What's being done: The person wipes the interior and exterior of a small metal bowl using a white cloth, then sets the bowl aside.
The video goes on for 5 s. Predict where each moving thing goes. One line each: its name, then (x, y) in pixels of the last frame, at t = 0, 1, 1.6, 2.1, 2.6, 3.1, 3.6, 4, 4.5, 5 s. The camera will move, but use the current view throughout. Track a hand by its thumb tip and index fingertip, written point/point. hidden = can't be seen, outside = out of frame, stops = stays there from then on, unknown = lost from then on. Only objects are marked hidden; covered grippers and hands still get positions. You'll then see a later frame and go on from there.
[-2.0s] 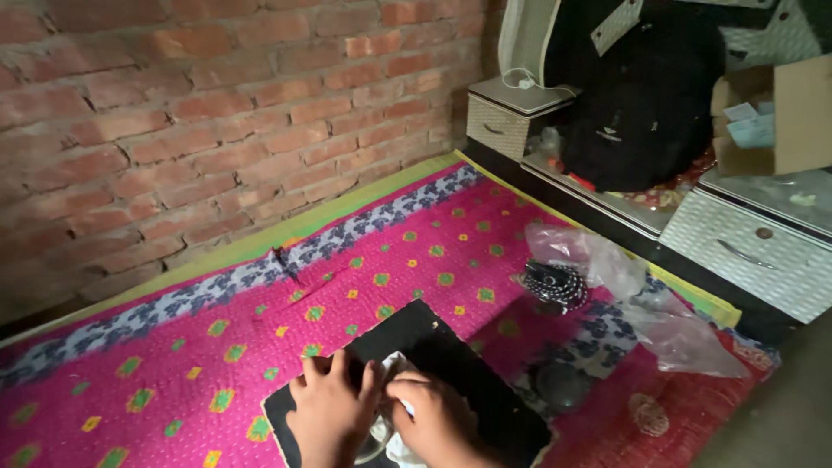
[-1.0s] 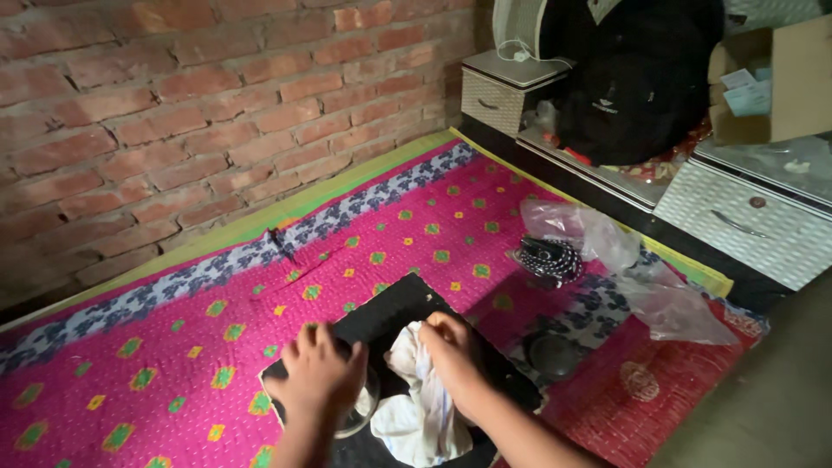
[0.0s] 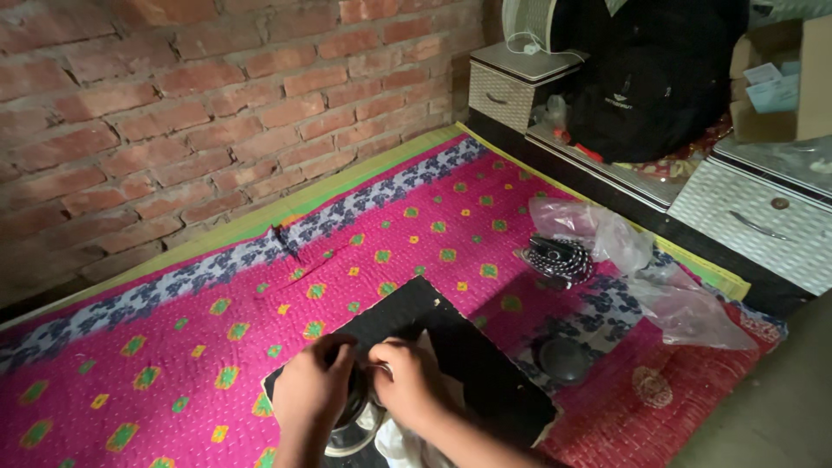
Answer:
white cloth: (411, 426) (433, 405) (406, 430) (424, 404) (401, 437) (397, 447) stops
left hand: (348, 345)/(347, 341) (352, 342)/(347, 339) (353, 343)/(330, 332) (361, 366)/(323, 364) (365, 379)/(355, 360) (353, 372)/(345, 374) (356, 374)/(348, 365) (359, 371)/(350, 361) (355, 396)/(353, 382) (375, 387)/(365, 361)
right hand: (377, 366)/(375, 362) (363, 426)/(366, 426) (385, 390)/(386, 382) (361, 404)/(347, 389) (362, 372)/(349, 349) (383, 404)/(355, 378) (388, 404)/(361, 381) (404, 411)/(365, 377) (397, 404)/(373, 376) (401, 399)/(379, 372)

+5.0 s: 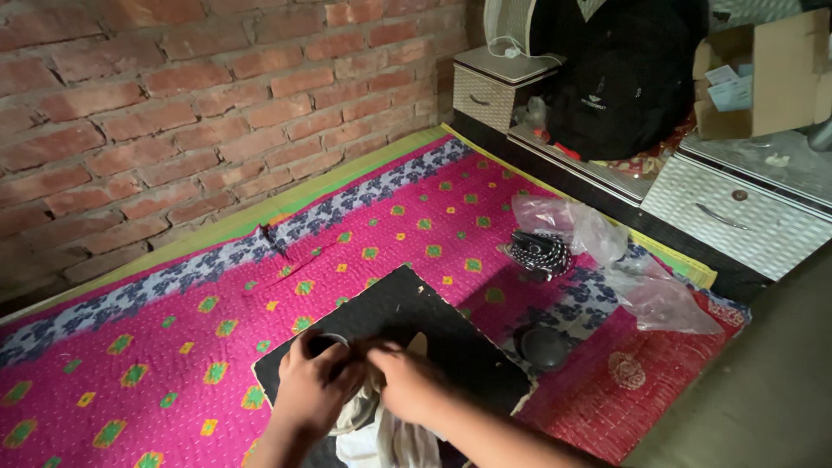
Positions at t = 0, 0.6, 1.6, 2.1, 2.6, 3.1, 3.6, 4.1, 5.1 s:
small steel bowl with black base: (342, 382) (348, 383) (348, 389) (347, 379) (340, 370) (333, 380) (326, 391) (320, 400) (318, 352)
white cloth: (387, 429) (391, 431) (389, 435) (388, 420) (385, 414) (335, 343) (331, 342) (336, 339) (365, 352)
left hand: (362, 369)/(352, 346) (375, 394)/(362, 354) (364, 386)/(348, 361) (359, 385)/(356, 354) (361, 383)/(338, 355) (343, 384)/(303, 341) (356, 398)/(309, 347) (350, 391)/(308, 348) (351, 386)/(310, 345)
right hand: (387, 381)/(366, 357) (391, 384)/(368, 358) (406, 421)/(376, 367) (401, 377)/(366, 349) (396, 371)/(365, 349) (306, 418)/(305, 378) (328, 408)/(316, 396) (324, 421)/(328, 381) (309, 410)/(307, 389)

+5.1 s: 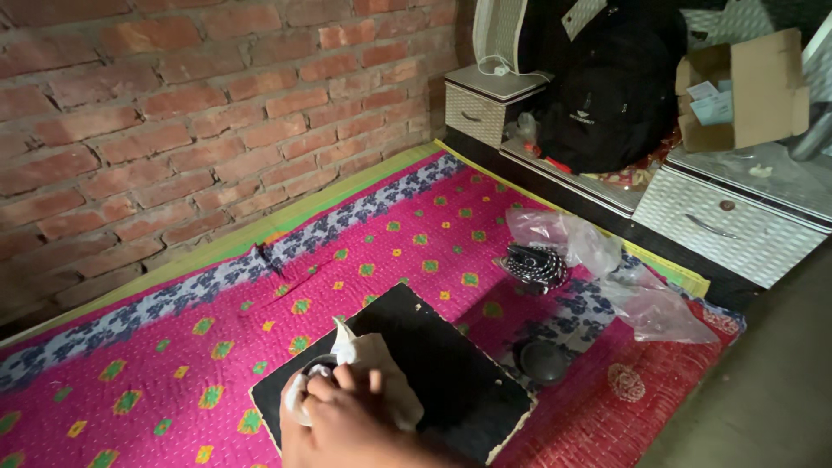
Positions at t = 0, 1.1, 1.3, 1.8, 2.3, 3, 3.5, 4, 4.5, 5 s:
small steel bowl with black base: (316, 372) (324, 402) (328, 412) (328, 409) (338, 389) (324, 394) (316, 398) (352, 393) (334, 405) (339, 420)
white cloth: (364, 371) (351, 351) (343, 361) (345, 355) (377, 367) (350, 351) (363, 343) (395, 412) (368, 388) (370, 388)
left hand: (350, 406)/(308, 365) (361, 400)/(311, 359) (359, 401)/(309, 362) (359, 398)/(321, 363) (368, 394)/(309, 360) (324, 379)/(306, 369) (333, 382)/(323, 358) (340, 383)/(331, 355) (322, 398)/(312, 376) (322, 381)/(316, 367)
right hand: (308, 431)/(305, 410) (339, 387)/(314, 379) (358, 405)/(335, 399) (335, 392)/(324, 372) (394, 419)/(384, 387) (342, 422)/(317, 374) (359, 395)/(337, 352) (374, 439)/(360, 346) (339, 436)/(342, 357) (347, 423)/(348, 382)

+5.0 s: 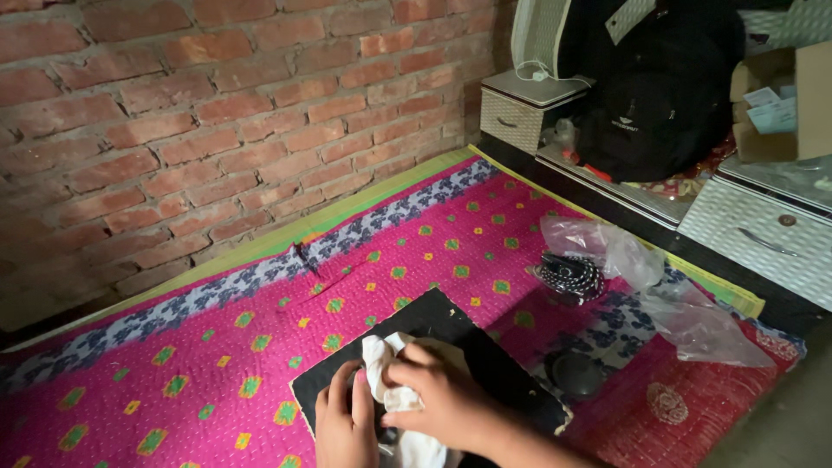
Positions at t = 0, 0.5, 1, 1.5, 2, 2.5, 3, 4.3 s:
small steel bowl with black base: (377, 419) (413, 409) (393, 421) (396, 409) (384, 400) (381, 395) (381, 399) (366, 404)
white cloth: (410, 390) (445, 408) (415, 382) (439, 407) (420, 374) (422, 372) (447, 381) (451, 366)
left hand: (362, 380)/(355, 365) (410, 391)/(401, 363) (378, 371)/(370, 353) (396, 389)/(376, 362) (393, 372)/(363, 383) (401, 372)/(365, 365) (416, 409)/(349, 365) (413, 409)/(348, 368)
right hand: (387, 422)/(388, 383) (422, 367)/(412, 361) (404, 394)/(400, 380) (409, 366)/(402, 352) (406, 383)/(401, 370) (415, 412)/(402, 379) (448, 334)/(456, 332) (377, 397)/(382, 384)

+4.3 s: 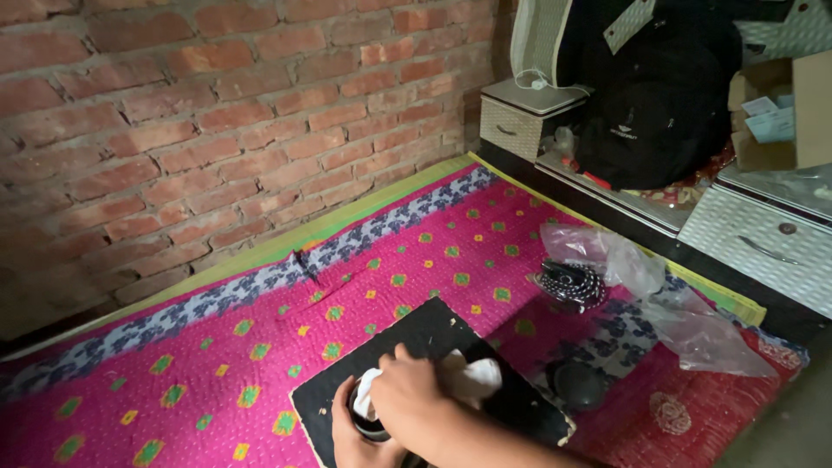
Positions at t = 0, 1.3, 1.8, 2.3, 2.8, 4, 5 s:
small steel bowl with black base: (369, 419) (381, 416) (380, 410) (368, 401) (386, 407) (381, 405) (351, 402)
white cloth: (455, 380) (443, 401) (437, 409) (413, 387) (437, 417) (437, 424) (410, 416)
left hand: (417, 424)/(351, 381) (419, 420)/(360, 382) (411, 414)/(363, 380) (388, 386)/(355, 378) (389, 402)/(374, 394) (392, 400)/(353, 353) (315, 390)/(342, 368)
right hand: (380, 411)/(386, 398) (401, 382)/(400, 381) (401, 425)/(398, 423) (414, 420)/(400, 377) (417, 459)/(406, 370) (401, 453)/(388, 370) (397, 362)/(385, 364)

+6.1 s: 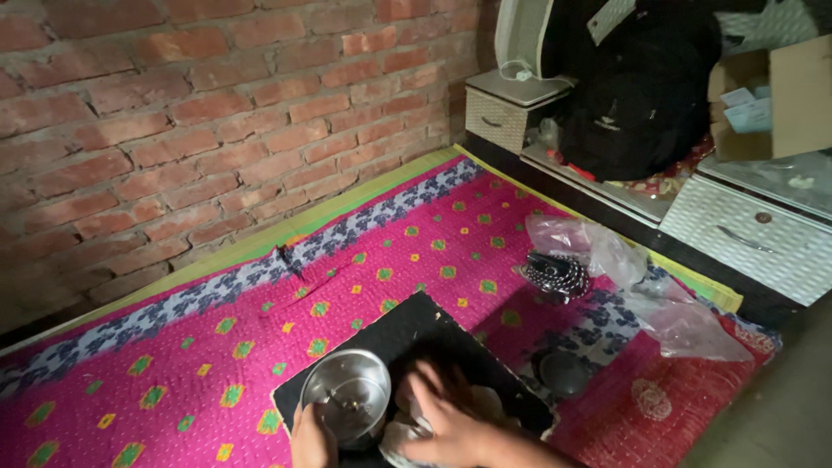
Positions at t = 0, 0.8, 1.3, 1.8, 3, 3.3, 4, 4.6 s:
small steel bowl with black base: (346, 396) (343, 382) (329, 414) (302, 441) outside outside outside outside
white cloth: (439, 426) (459, 420) stops
left hand: (319, 415)/(323, 402) (328, 411)/(314, 386) (319, 440)/(281, 422) (308, 466)/(264, 457) outside outside outside outside
right hand: (409, 448)/(420, 370) (370, 422)/(352, 394) (361, 449)/(355, 431) outside/(343, 461) outside outside outside outside

